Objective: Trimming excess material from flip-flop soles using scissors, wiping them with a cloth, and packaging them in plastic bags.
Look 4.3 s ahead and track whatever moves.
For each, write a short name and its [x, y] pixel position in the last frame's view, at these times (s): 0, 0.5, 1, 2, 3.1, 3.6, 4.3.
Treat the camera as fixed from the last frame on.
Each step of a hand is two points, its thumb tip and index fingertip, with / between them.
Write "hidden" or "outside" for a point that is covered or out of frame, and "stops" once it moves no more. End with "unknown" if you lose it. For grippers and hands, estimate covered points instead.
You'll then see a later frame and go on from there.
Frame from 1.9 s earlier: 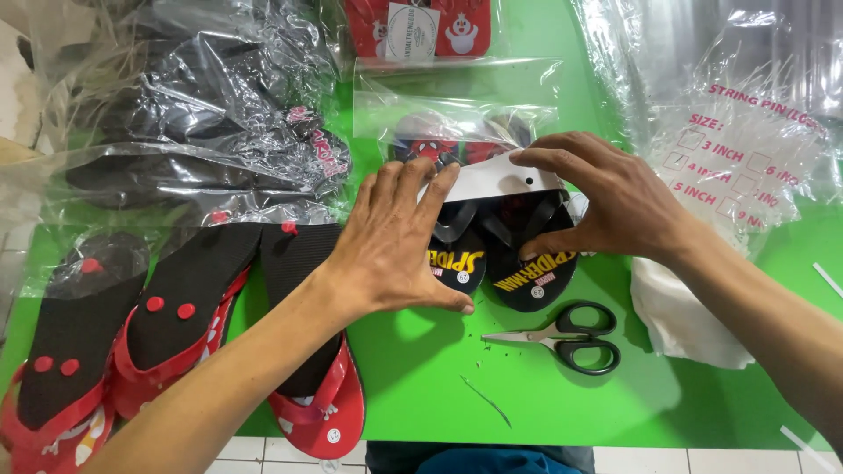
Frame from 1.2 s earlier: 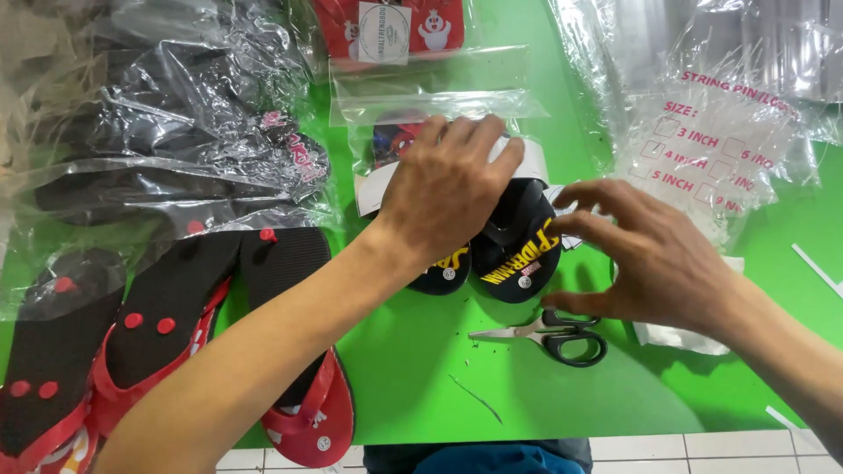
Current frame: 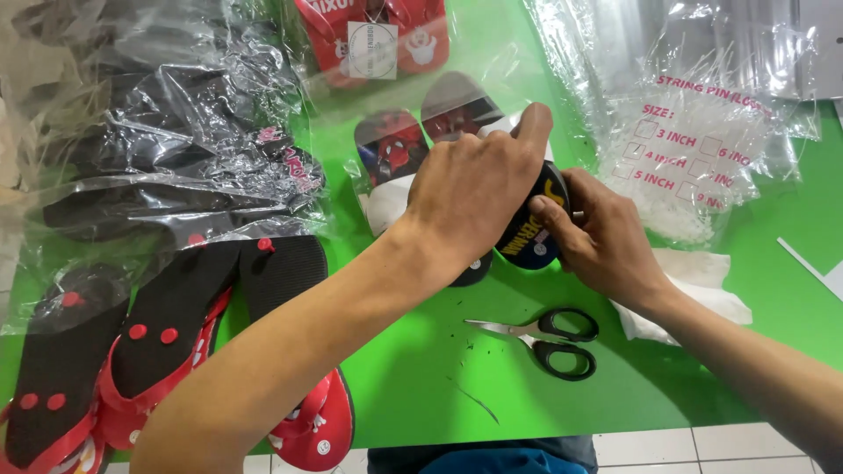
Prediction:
pair of black Spider-Man flip-flops: [461, 178] [480, 177] [464, 183] [443, 177] [437, 182] [436, 175] [442, 158]
clear plastic bag with white header: [428, 125] [454, 111] [449, 119] [418, 154] [417, 159] [416, 158] [431, 144]
left hand: [501, 158]/[517, 147] [477, 204]/[475, 149] [381, 208]/[392, 154] [398, 240]/[407, 265] [454, 232]/[460, 235] [452, 246]/[451, 258] [559, 175]/[543, 128]
right hand: [537, 197]/[539, 198] [530, 204]/[534, 187] [511, 267]/[518, 163] [462, 266]/[484, 169] [509, 281]/[482, 227] [503, 250]/[492, 225] [561, 206]/[561, 179]

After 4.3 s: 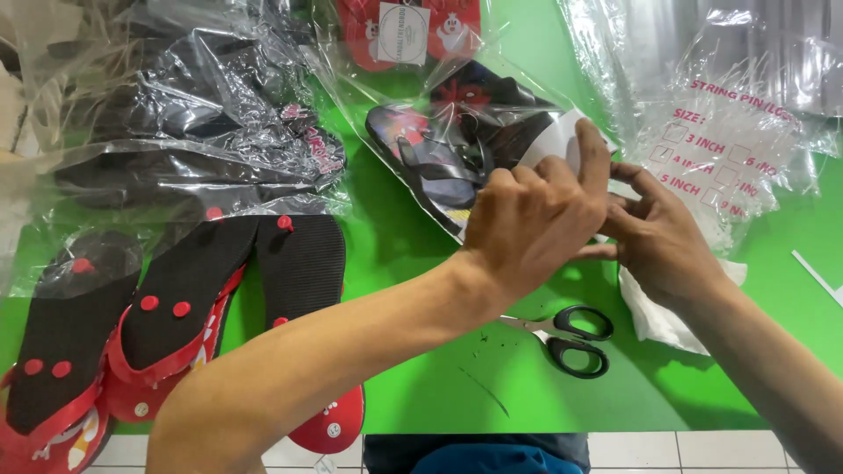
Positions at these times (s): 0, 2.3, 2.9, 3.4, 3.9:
pair of black Spider-Man flip-flops: [468, 147] [478, 40] [580, 112] [437, 60] [452, 65]
clear plastic bag with white header: [461, 132] [493, 47] [636, 88] [444, 45] [453, 49]
right hand: [589, 202]/[587, 176] [734, 3]/outside unknown

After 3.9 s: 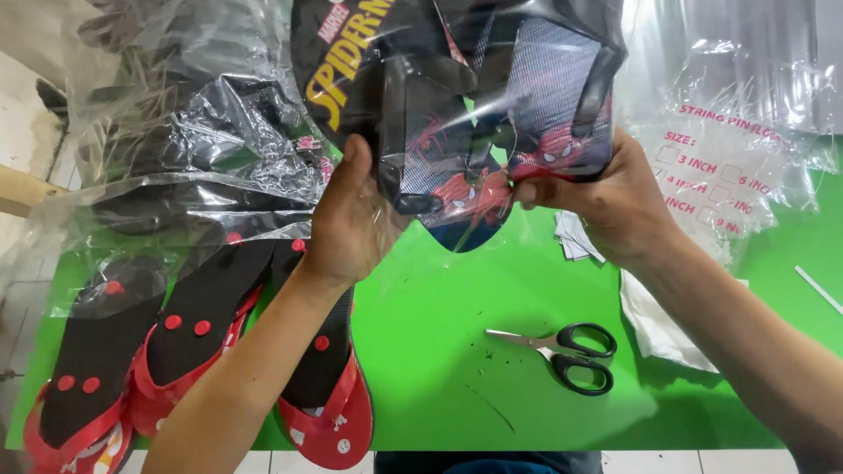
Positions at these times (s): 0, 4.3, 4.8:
pair of black Spider-Man flip-flops: [461, 105] [511, 261] [492, 239]
clear plastic bag with white header: [461, 92] [566, 218] [525, 198]
right hand: [524, 189]/[529, 169] [724, 67]/[743, 55] unknown

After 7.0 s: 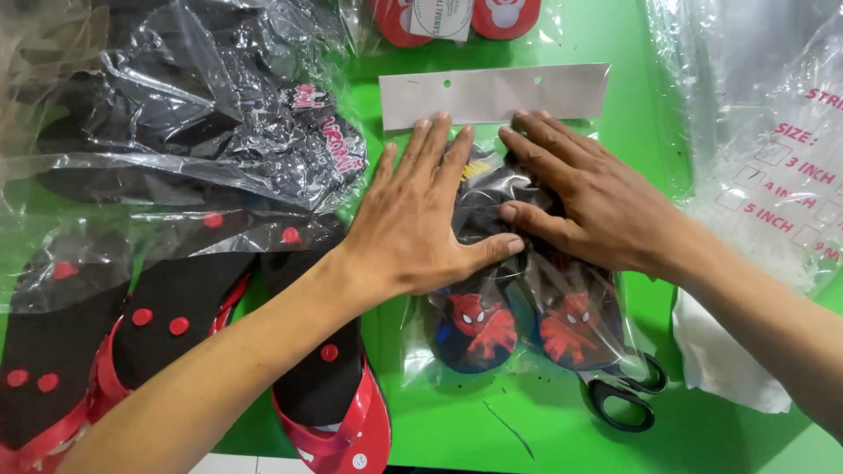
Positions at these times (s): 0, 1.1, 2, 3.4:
left hand: [520, 242]/[467, 124] [528, 277]/[510, 164] [515, 268]/[495, 170] [513, 262]/[488, 171]
right hand: [508, 214]/[499, 126] [772, 274]/[772, 255] [644, 234]/[643, 225] [655, 229]/[651, 221]

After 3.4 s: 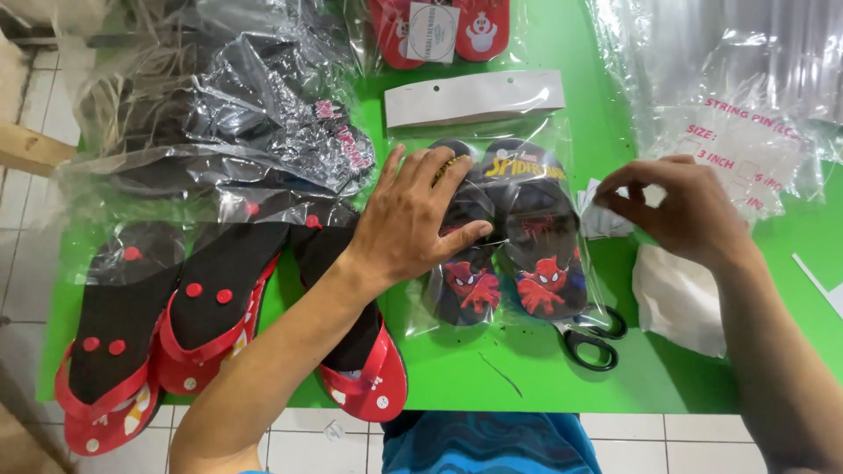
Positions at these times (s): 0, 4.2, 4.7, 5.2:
pair of black Spider-Man flip-flops: [503, 230] [532, 222] [530, 203] [527, 186]
clear plastic bag with white header: [490, 200] [552, 165] [542, 149] [533, 135]
small white paper label: [606, 208] [502, 284] [506, 271] [509, 260]
left hand: [489, 228]/[468, 161] [504, 40]/outside [477, 126]/[402, 42] [465, 146]/[460, 137]
right hand: [603, 203]/[600, 197] [634, 90]/[716, 2] unknown

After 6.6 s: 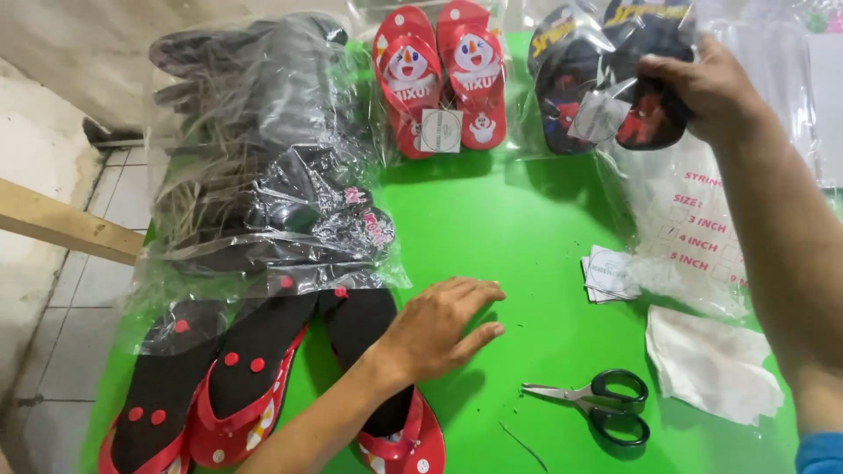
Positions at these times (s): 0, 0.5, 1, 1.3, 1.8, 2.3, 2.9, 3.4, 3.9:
pair of black Spider-Man flip-flops: [613, 76] [589, 100] [448, 189] stops
clear plastic bag with white header: [613, 63] [584, 87] [432, 178] stops
small white paper label: [598, 117] [583, 121] [575, 132] stops
large clear bag of black soles: [270, 165] [270, 165] [270, 165] [270, 165] [262, 199] [236, 193] [215, 226] [221, 179] [268, 187]
left hand: [504, 328]/[502, 296] [493, 365]/[493, 317] [415, 440]/[416, 385] [358, 427]/[374, 389] [347, 423]/[362, 383] [344, 410]/[360, 378] [342, 394]/[341, 363] [279, 237]/[270, 191] [280, 62]/[259, 32]
right hand: [639, 60]/[655, 42] [599, 86]/[648, 54] [427, 341]/[405, 313] [359, 362]/[329, 332] [354, 211]/[364, 212] [286, 151]/[320, 175] [349, 267]/[334, 239] [221, 305]/[256, 302] [406, 392]/[396, 356]

